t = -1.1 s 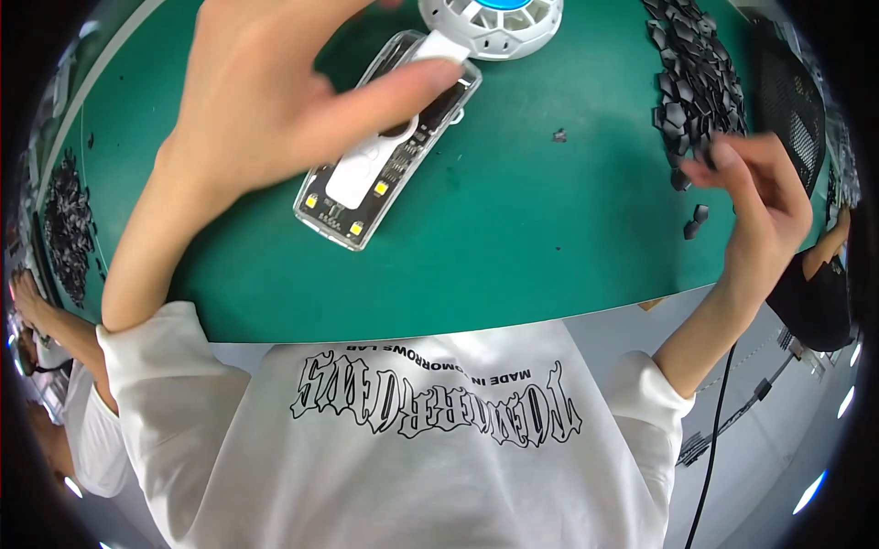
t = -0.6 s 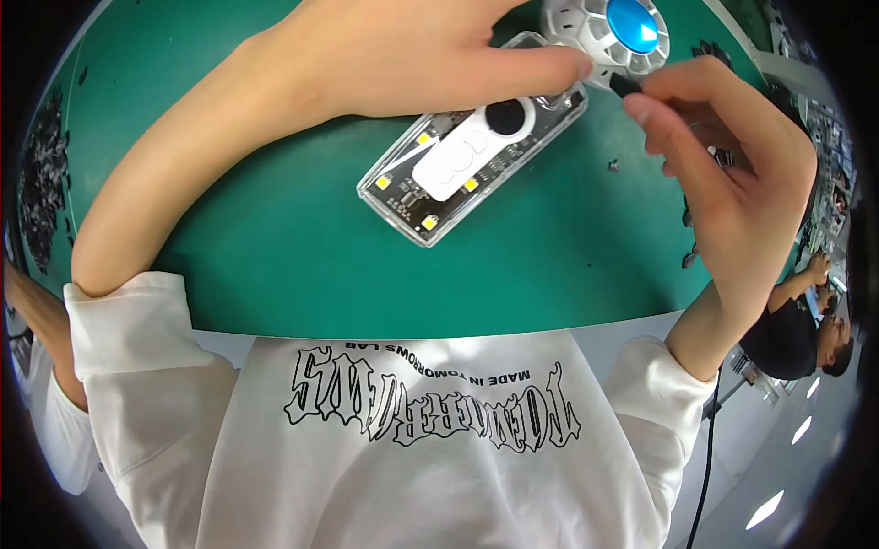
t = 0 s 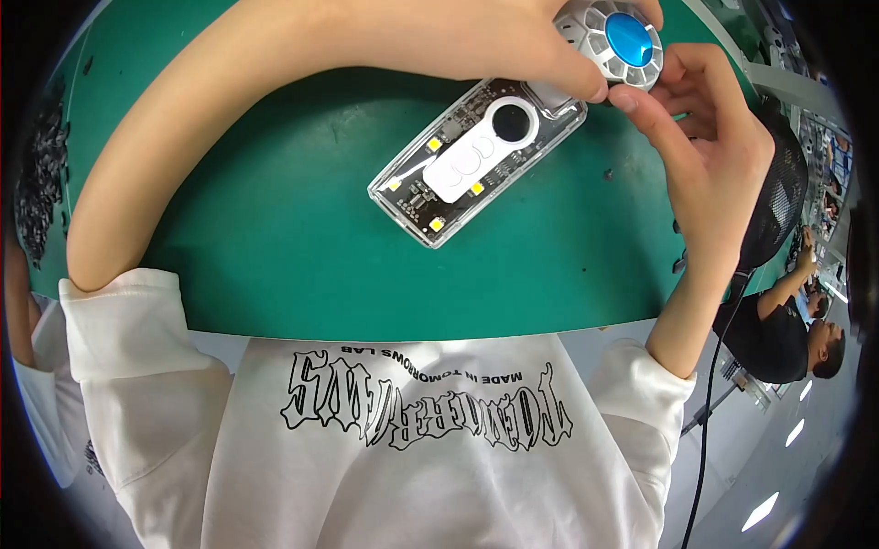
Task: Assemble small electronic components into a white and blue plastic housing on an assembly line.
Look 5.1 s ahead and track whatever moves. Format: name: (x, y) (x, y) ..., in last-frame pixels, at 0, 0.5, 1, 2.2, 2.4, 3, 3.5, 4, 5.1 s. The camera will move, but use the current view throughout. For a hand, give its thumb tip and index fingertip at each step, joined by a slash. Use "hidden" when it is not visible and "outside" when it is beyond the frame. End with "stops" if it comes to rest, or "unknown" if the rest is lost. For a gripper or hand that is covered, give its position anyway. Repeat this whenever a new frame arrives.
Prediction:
white and blue handheld fan: (529, 117) (520, 111) (489, 90) hidden hidden hidden hidden hidden hidden
white and blue handheld fan: hidden hidden hidden (387, 28) (381, 29) (411, 22) (601, 72) (633, 73) (637, 74)
black pentagon plastic piece: (613, 86) (608, 84) (543, 60) hidden hidden hidden hidden hidden hidden
black pentagon plastic piece: hidden hidden hidden hidden hidden (701, 193) (706, 200) (721, 179) (645, 113)
left hand: (613, 77)/(627, 26) (575, 66)/(615, 1) (569, 53)/outside outside outside (433, 28)/(518, 10) (560, 119)/(668, 81) (596, 86)/(674, 39) (619, 130)/(697, 79)
right hand: (621, 95)/(657, 71) (616, 98)/(656, 54) (569, 65)/(603, 41) (700, 206)/(709, 201) (700, 204)/(709, 200) (697, 203)/(710, 197) (705, 219)/(717, 209) (734, 173)/(745, 172) (661, 113)/(700, 99)

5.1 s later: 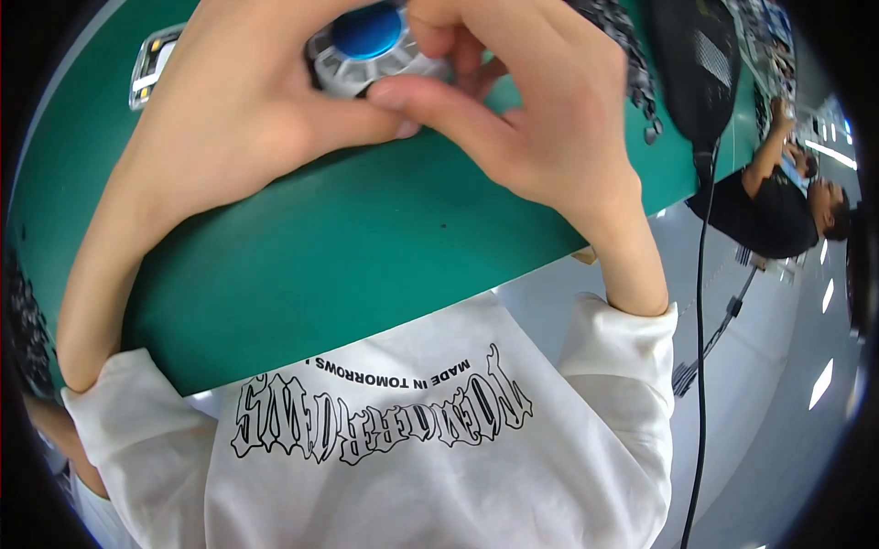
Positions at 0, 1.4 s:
white and blue handheld fan: (343, 58) (356, 92)
black pentagon plastic piece: (368, 91) (334, 71)
left hand: (371, 119)/outside (351, 147)/(408, 44)
right hand: (400, 71)/(429, 22) (444, 104)/(436, 77)

